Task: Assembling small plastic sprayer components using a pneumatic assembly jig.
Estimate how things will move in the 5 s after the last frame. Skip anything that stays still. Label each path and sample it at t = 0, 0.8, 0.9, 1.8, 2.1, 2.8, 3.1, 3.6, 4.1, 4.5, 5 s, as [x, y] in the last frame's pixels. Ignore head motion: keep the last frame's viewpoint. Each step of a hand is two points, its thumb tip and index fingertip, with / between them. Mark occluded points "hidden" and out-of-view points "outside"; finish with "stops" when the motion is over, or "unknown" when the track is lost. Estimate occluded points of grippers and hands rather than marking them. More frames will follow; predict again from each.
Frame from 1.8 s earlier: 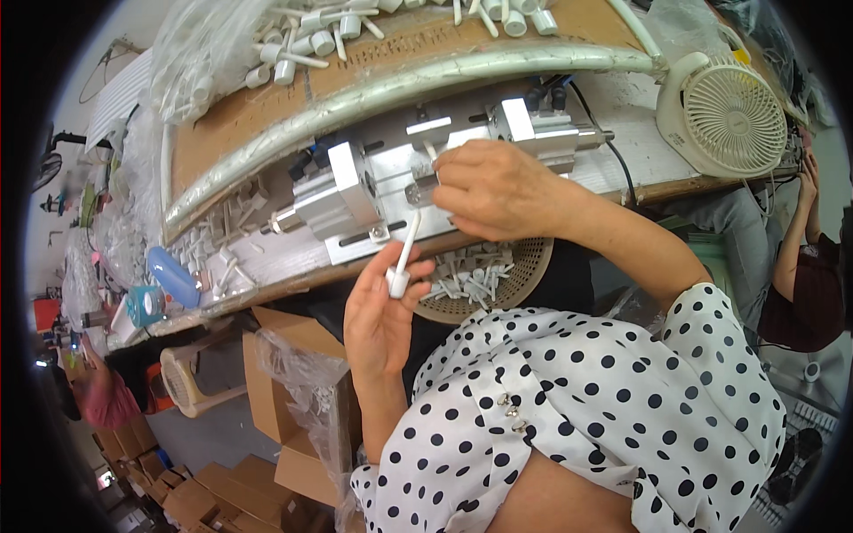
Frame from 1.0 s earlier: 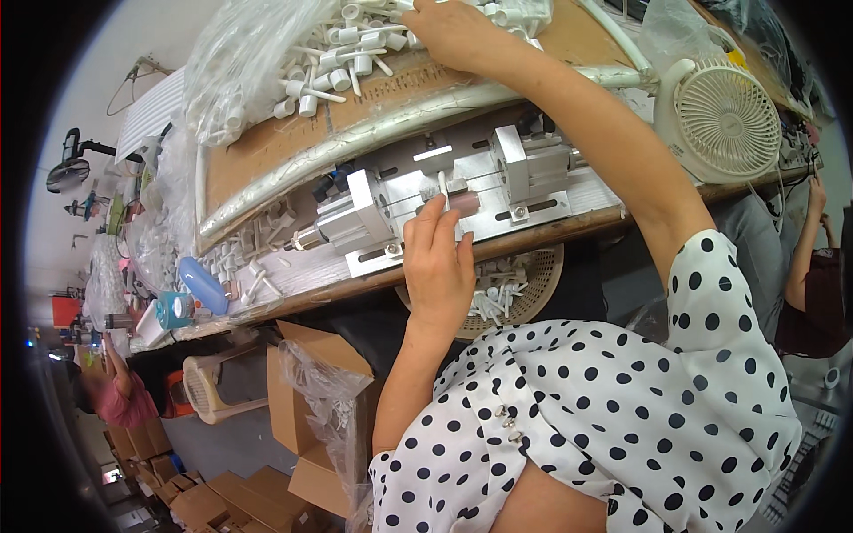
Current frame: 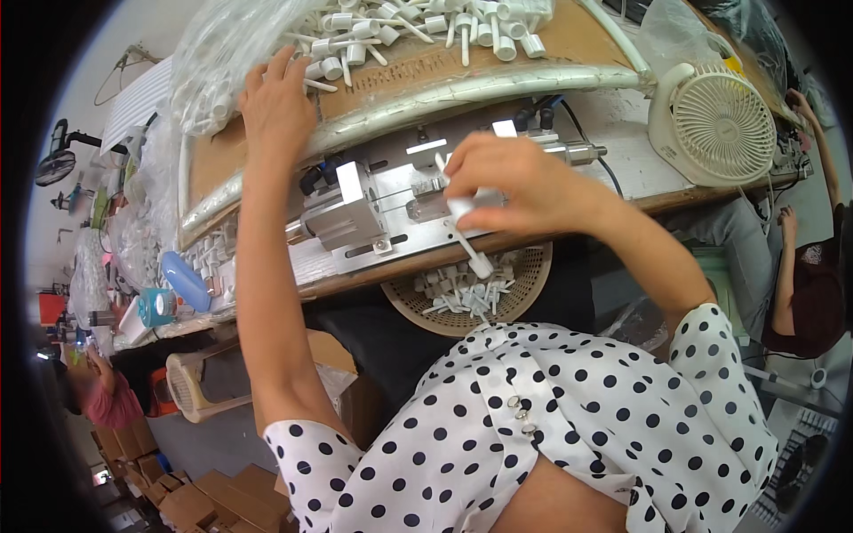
white plastic sprayer stem with cap: [454, 196] [460, 237] [460, 237] hidden hidden hidden hidden hidden hidden hidden hidden
white plastic sprayer stem with cap: hidden [281, 101] [283, 103] [441, 167] [461, 209] hidden hidden hidden hidden hidden hidden
white plastic sprayer stem with cap: hidden hidden hidden [456, 27] [478, 101] [451, 202] hidden hidden hidden hidden hidden
white plastic sprayer stem with cap: hidden hidden hidden hidden hidden [301, 117] [438, 170] stops
white plastic sprayer stem with cap: hidden hidden hidden hidden hidden hidden hidden [486, 67] [501, 89] [513, 123] [512, 141]
left hand: [298, 84]/[305, 60] [289, 110]/[282, 108] [294, 120]/[286, 120] [466, 204]/[455, 190] [395, 112]/[383, 100] [304, 106]/[305, 102] [462, 209]/[452, 188] stops
right hand: [465, 216]/[463, 192] [379, 78]/[383, 65] [375, 67]/[378, 55] outside/[475, 19] [490, 124]/[500, 101] [420, 155]/[437, 123] [418, 65]/[432, 58] [483, 74]/[491, 65] [494, 101]/[500, 89] [501, 142]/[509, 128] [503, 158]/[508, 139]

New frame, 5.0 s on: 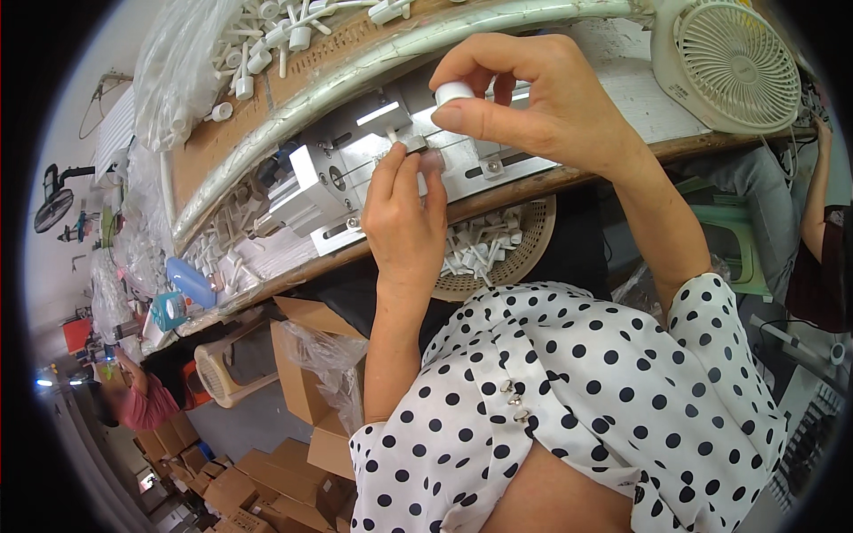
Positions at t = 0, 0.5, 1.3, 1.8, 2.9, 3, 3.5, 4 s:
white plastic sprayer stem with cap: [393, 136] [389, 177] [363, 217] [388, 231] hidden hidden hidden hidden
white plastic sprayer stem with cap: [453, 96] [444, 179] [392, 139] hidden hidden hidden hidden hidden
white plastic sprayer stem with cap: hidden hidden hidden hidden [375, 55] [400, 148] [402, 142] [449, 234]
white plastic sprayer stem with cap: hidden hidden [203, 136] [203, 136] [201, 129] [214, 114] [217, 186] [384, 152]
left hand: [431, 173]/[415, 157] [401, 182]/[387, 158] [329, 230]/[343, 193] [384, 245]/[355, 210] [225, 112]/[209, 116] [237, 103]/[214, 107] [243, 189]/[233, 172] [421, 205]/[413, 181]
right hand: [440, 120]/[451, 95] [458, 210]/[446, 180] [422, 199]/[407, 178] [381, 169]/[410, 179] [384, 70]/[376, 50] [404, 160]/[395, 135] [411, 187]/[407, 170] [369, 1]/outside

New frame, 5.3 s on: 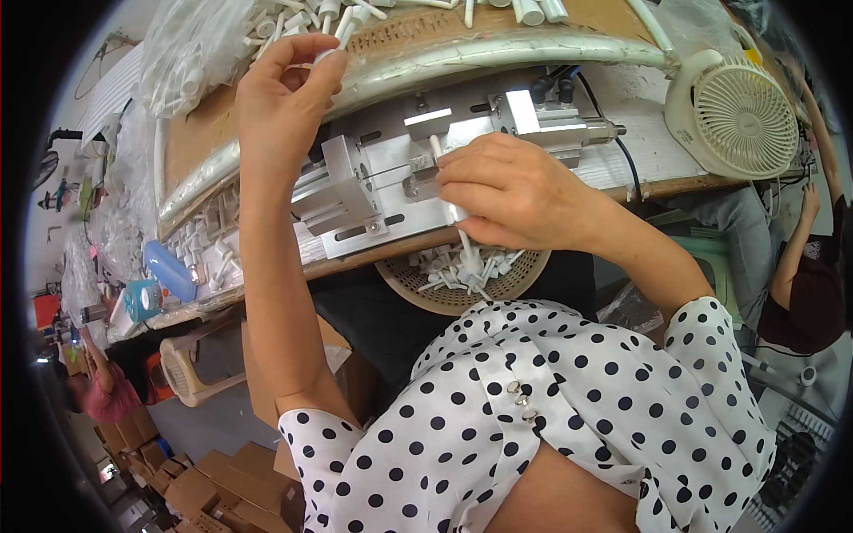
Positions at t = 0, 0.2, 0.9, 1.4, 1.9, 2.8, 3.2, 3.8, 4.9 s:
white plastic sprayer stem with cap: [446, 180] [434, 150] [463, 221] hidden hidden hidden hidden hidden hidden
white plastic sprayer stem with cap: [333, 51] [338, 56] [308, 82] [428, 149] [437, 188] [335, 231] hidden hidden hidden
white plastic sprayer stem with cap: hidden hidden hidden hidden [544, 63] [570, 216] [553, 222] [551, 222] [442, 185]
left hand: [342, 55]/[335, 48] [340, 61]/[334, 54] [291, 76]/[302, 68] [452, 204]/[447, 185] [447, 184]/[436, 163] [358, 238]/[355, 230] [380, 265]/[377, 255] [338, 193]/[341, 184] [332, 124]/[319, 108]
right hand: [466, 214]/[461, 198] [462, 210]/[454, 194] [343, 60]/[339, 45] outside [527, 90]/[508, 42] [551, 235]/[549, 196] [542, 244]/[544, 206] [537, 255]/[543, 216] [411, 78]/[406, 48]

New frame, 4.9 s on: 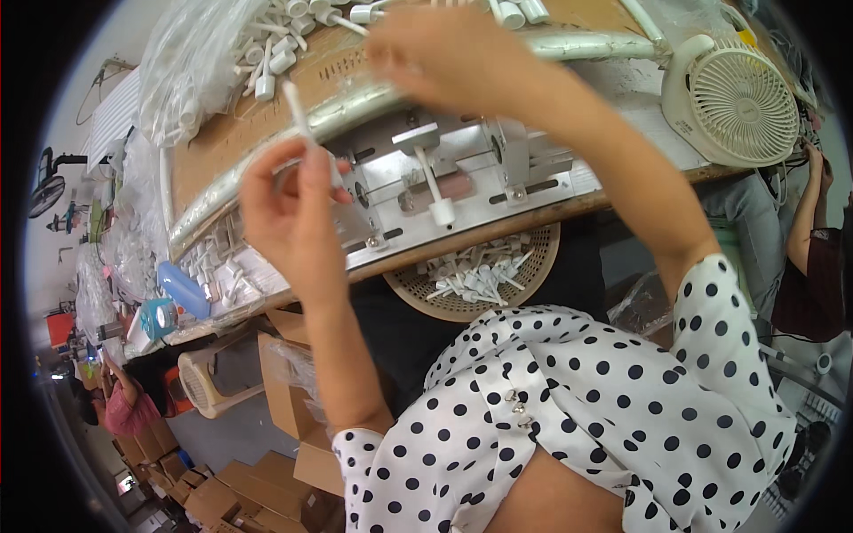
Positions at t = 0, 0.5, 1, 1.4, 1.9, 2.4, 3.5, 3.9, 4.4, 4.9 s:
white plastic sprayer stem with cap: [309, 136] [427, 163] [453, 187] hidden hidden hidden hidden hidden hidden hidden
white plastic sprayer stem with cap: hidden [370, 20] [502, 153] [425, 156] [423, 154] [425, 152] [481, 194] [474, 207] hidden hidden
white plastic sprayer stem with cap: hidden hidden hidden hidden [309, 188] [347, 229] [425, 153] [426, 160] hidden hidden
left hand: [324, 145]/[311, 131] [457, 212]/[445, 190] [369, 76]/[377, 58] [330, 20]/[334, 8] [303, 181]/[310, 155] [344, 228]/[323, 213] [454, 208]/[444, 182] [456, 215]/[446, 189] [337, 99]/[336, 84] outside
right hand: [401, 91]/[394, 62] [390, 23]/[389, 4] [496, 198]/[492, 151] [452, 236]/[443, 206] [446, 229]/[444, 206] [446, 227]/[445, 205] [488, 239]/[491, 203] [487, 246]/[486, 205] [499, 188]/[487, 137] [428, 15]/outside

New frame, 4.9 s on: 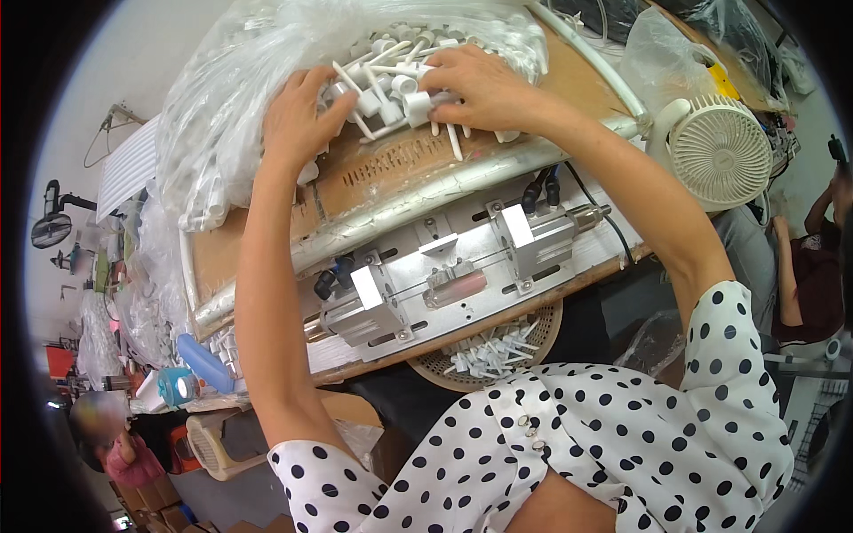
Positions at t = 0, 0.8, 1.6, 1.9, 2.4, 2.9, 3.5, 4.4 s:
white plastic sprayer stem with cap: hidden [462, 129] [443, 261] [466, 306] hidden hidden hidden hidden
white plastic sprayer stem with cap: hidden [384, 156] [365, 297] [442, 314] [448, 261] [492, 356] hidden hidden
white plastic sprayer stem with cap: hidden hidden [433, 163] [422, 144] [519, 165] [459, 292] [463, 297] hidden
white plastic sprayer stem with cap: hidden hidden hidden hidden [395, 187] [368, 176] [344, 214] [339, 308]
white plastic sprayer stem with cap: hidden hidden hidden hidden hidden hidden [351, 180] [372, 239]
left hand: [348, 94]/[328, 74] [365, 155]/[362, 128] [355, 296]/[335, 273] [454, 323]/[439, 300] [481, 297]/[462, 280] [366, 168]/[358, 147] [340, 203]/[334, 194] [316, 284]/[310, 255]
right hand: [435, 114]/[429, 92] [452, 122]/[464, 109] [463, 317]/[467, 301] [433, 135]/[431, 118] [526, 168]/[501, 152] [475, 321]/[475, 305] [412, 194]/[424, 170] [462, 317]/[458, 297]

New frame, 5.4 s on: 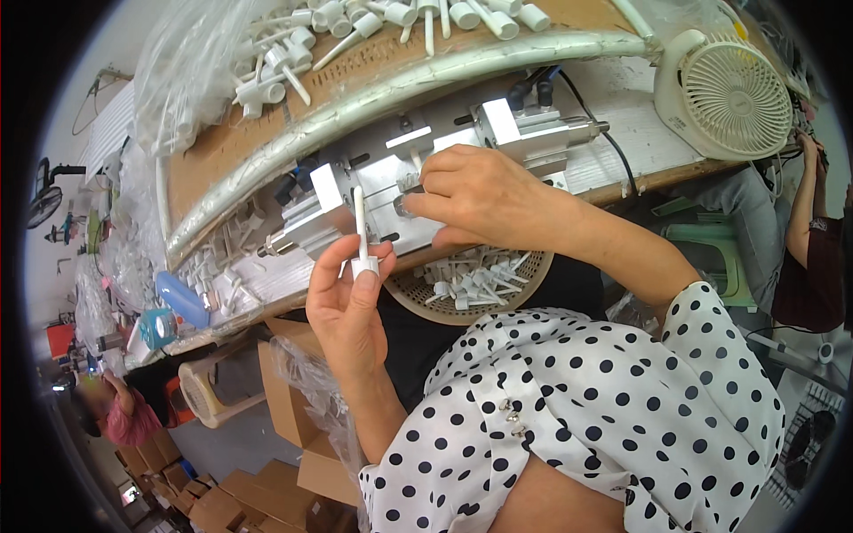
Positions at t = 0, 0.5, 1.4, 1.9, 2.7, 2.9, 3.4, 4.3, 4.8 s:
white plastic sprayer stem with cap: [363, 249] [424, 172] [462, 252] hidden hidden hidden hidden hidden hidden
white plastic sprayer stem with cap: hidden [361, 28] [423, 173] [433, 203] hidden hidden hidden hidden hidden
white plastic sprayer stem with cap: hidden hidden [299, 55] [254, 114] [417, 164] [447, 201] hidden hidden hidden
white plastic sprayer stem with cap: hidden hidden hidden hidden [381, 39] [480, 139] [417, 176] [435, 199] hidden
white plastic sprayer stem with cap: hidden hidden hidden [297, 102] [297, 102] [297, 102] [286, 87] [386, 210] [419, 163]
left hand: [369, 271]/[350, 234] [455, 226]/[441, 205] [286, 82]/[300, 63] [241, 102]/[239, 81] [448, 205]/[435, 182] [382, 150]/[373, 126] [282, 106]/[281, 85] [400, 227]/[382, 197] [460, 215]/[442, 186]
right hand: [441, 235]/[434, 208] [390, 27]/[388, 15] [447, 231]/[445, 208] [389, 146]/[376, 122] [385, 50]/[373, 41] [484, 172]/[482, 134] [443, 236]/[447, 207] [403, 41]/[378, 37] [451, 72]/[428, 53]

